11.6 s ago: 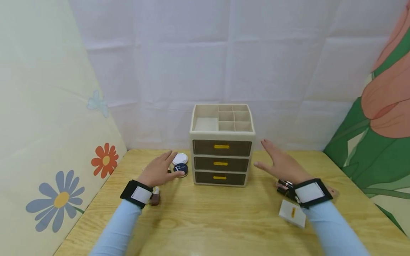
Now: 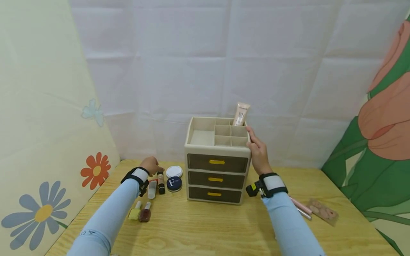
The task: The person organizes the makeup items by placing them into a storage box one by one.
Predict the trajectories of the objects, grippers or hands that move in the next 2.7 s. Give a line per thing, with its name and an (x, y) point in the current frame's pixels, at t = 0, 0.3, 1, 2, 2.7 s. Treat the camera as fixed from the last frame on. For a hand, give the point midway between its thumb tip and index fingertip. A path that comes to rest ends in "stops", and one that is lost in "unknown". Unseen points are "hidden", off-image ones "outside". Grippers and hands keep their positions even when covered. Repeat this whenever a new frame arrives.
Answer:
black and beige foundation tube: (161, 183) (161, 183) hidden (160, 179) (156, 162)
left hand: (169, 171) (170, 174) (170, 175) (170, 174) (165, 155)

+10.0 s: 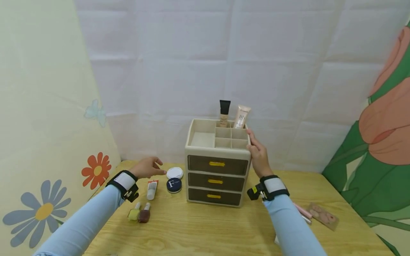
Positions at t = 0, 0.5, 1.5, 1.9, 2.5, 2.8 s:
white and orange tube: (152, 189) (152, 189) (152, 192) (151, 192) (150, 179) (150, 168)
left hand: (172, 170) (163, 182) (165, 185) (163, 184) (162, 173) (161, 159)

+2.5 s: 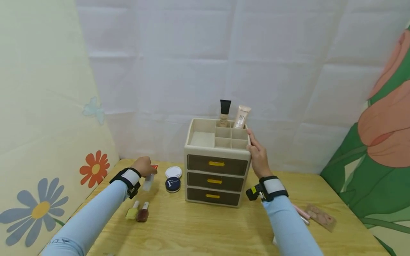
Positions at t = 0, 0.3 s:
white and orange tube: (149, 178) (149, 168)
left hand: (161, 172) (160, 159)

